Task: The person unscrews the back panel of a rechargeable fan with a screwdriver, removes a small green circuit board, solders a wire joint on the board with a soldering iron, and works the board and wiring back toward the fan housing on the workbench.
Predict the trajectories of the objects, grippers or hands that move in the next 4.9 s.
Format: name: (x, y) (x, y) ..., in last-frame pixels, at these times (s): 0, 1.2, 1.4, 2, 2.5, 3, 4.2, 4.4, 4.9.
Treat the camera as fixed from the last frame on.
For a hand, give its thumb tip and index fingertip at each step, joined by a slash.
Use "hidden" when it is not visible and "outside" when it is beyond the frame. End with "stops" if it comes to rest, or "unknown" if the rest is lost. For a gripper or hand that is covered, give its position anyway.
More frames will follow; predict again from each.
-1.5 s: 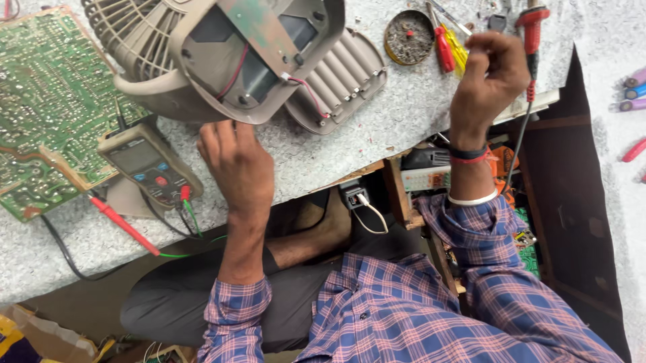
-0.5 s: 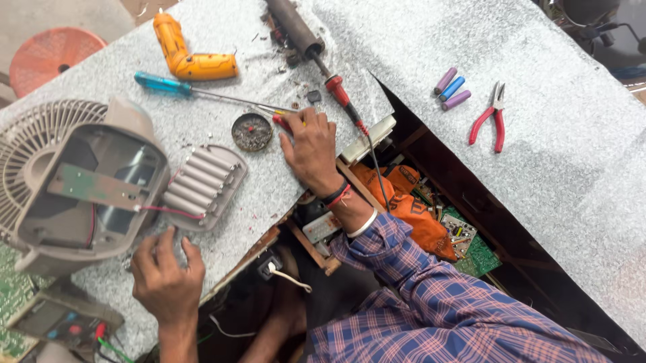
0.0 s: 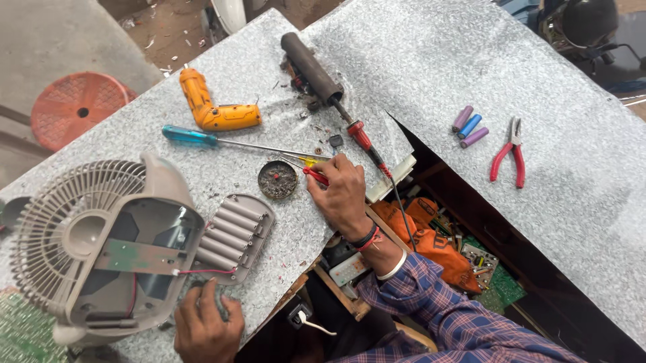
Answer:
grey rechargeable desk fan: (109, 247) (109, 247) (109, 247) (123, 253) (121, 254) (120, 253) (124, 250) (123, 251) (126, 246)
red-handled screwdriver: (311, 172) (233, 172) (253, 170) (229, 188) (234, 184) (230, 185) (216, 200) (211, 205) (215, 193)
left hand: (219, 293)/(211, 280) (66, 200)/(65, 187) (100, 201)/(105, 179) (158, 218)/(162, 185) (153, 222)/(155, 189) (154, 221)/(158, 187) (162, 211)/(163, 184) (163, 212)/(165, 184) (163, 206)/(163, 180)
right hand: (308, 177)/(313, 170) (222, 179)/(225, 168) (240, 174)/(237, 169) (205, 190)/(213, 182) (213, 188)/(225, 182) (210, 191)/(221, 185) (194, 212)/(210, 204) (194, 218)/(199, 210) (197, 192)/(201, 183)

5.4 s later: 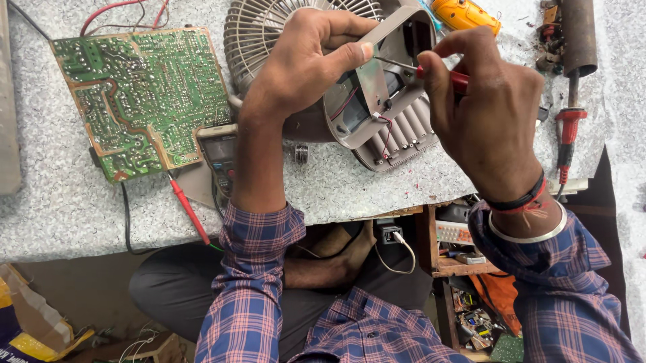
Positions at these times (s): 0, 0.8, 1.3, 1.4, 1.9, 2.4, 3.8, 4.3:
right hand: (417, 66)/(443, 48) (410, 70)/(436, 50) (414, 59)/(437, 53) (410, 67)/(429, 60) (404, 75)/(438, 53) (411, 61)/(427, 62) (412, 56)/(435, 51) (423, 73)/(436, 59)

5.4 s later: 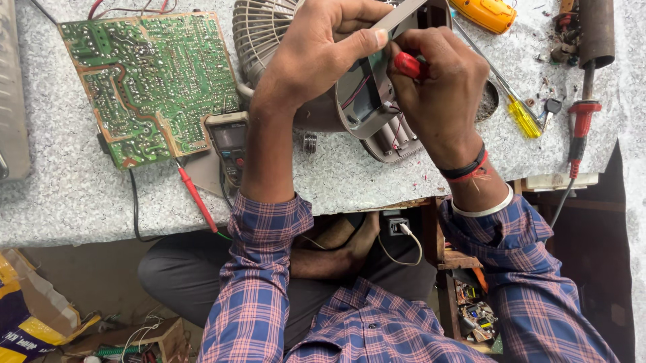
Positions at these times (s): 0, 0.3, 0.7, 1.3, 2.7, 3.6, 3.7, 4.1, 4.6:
red-handled screwdriver: (406, 64) (393, 73) (393, 73) (472, 78) (439, 71) (412, 82) (409, 88) (443, 67) (441, 66)
left hand: (381, 37)/(396, 11) (377, 39)/(393, 14) (373, 42)/(389, 18) (366, 42)/(385, 16) (354, 72)/(381, 27) (352, 73)/(378, 29) (358, 71)/(383, 23) (357, 71)/(380, 23) (356, 72)/(374, 36)
right hand: (392, 55)/(403, 51) (383, 61)/(397, 43) (383, 64)/(392, 42) (465, 79)/(467, 79) (415, 67)/(495, 10) (400, 86)/(427, 64) (396, 89)/(417, 81) (431, 72)/(447, 63) (429, 65)/(458, 44)

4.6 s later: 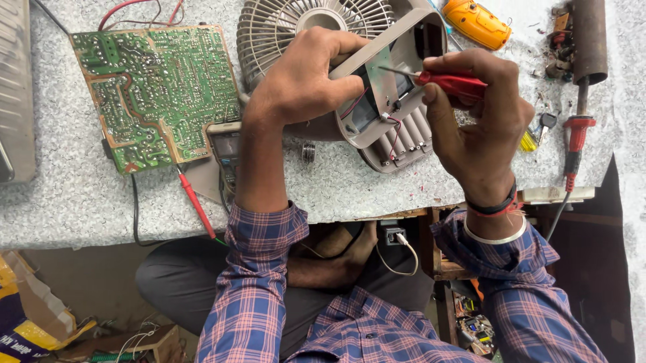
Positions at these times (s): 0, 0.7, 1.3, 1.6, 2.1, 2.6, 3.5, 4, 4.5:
red-handled screwdriver: (436, 81) (432, 82) (424, 89) (415, 86) (420, 78) (421, 84) (421, 78) (420, 80) (425, 75)
right hand: (425, 80)/(452, 60) (425, 82)/(451, 64) (412, 85)/(429, 84) (398, 103)/(412, 79) (402, 101)/(438, 68) (416, 88)/(419, 83) (416, 82)/(429, 76) (411, 76)/(428, 76) (408, 94)/(429, 61)

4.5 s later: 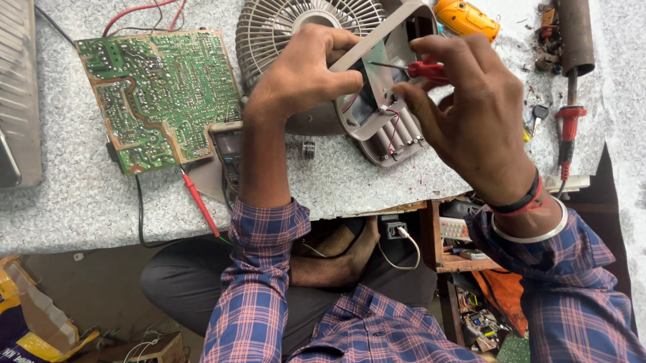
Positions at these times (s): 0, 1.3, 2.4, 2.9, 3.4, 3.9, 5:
red-handled screwdriver: (419, 70) (489, 58) (372, 85) (371, 83) (369, 92) (376, 90) (460, 94)
left hand: (355, 82)/(366, 52) (355, 83)/(366, 49) (349, 80)/(363, 51) (348, 83)/(362, 53) (353, 83)/(362, 51) (352, 84)/(360, 51) (339, 93)/(352, 60)
right hand: (404, 89)/(422, 56) (451, 56)/(445, 62) (362, 81)/(377, 58) (364, 70)/(377, 63) (362, 82)/(373, 56) (365, 68)/(377, 57) (454, 94)/(451, 87)

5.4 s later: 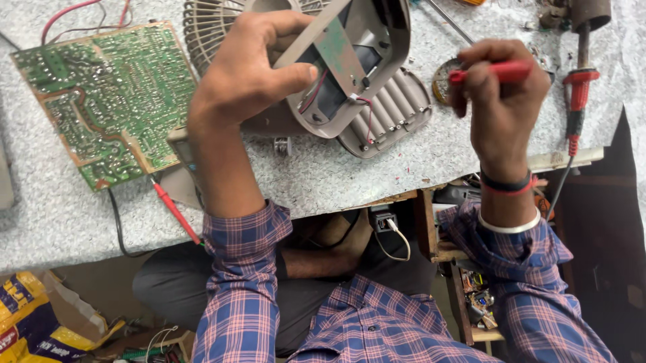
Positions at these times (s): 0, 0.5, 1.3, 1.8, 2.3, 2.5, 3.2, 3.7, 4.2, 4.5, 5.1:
red-handled screwdriver: (479, 74) (422, 97) (415, 95) (407, 86) (405, 81) (413, 83) (412, 84) (412, 82) (412, 81) (417, 85) (411, 88)
left hand: (309, 76)/(324, 34) (322, 74)/(332, 34) (319, 74)/(328, 51) (318, 71)/(325, 57) (313, 71)/(322, 59) (312, 71)/(320, 60) (315, 71)/(328, 54) (315, 67)/(328, 53) (318, 66)/(327, 53) stops
right hand: (479, 71)/(465, 59) (411, 98)/(422, 86) (397, 88)/(415, 93) (396, 92)/(405, 77) (385, 88)/(409, 73) (399, 71)/(422, 78) (395, 76)/(414, 62) (400, 74)/(416, 73) (395, 99)/(421, 59) (401, 86)/(426, 67) (397, 98)/(412, 73)

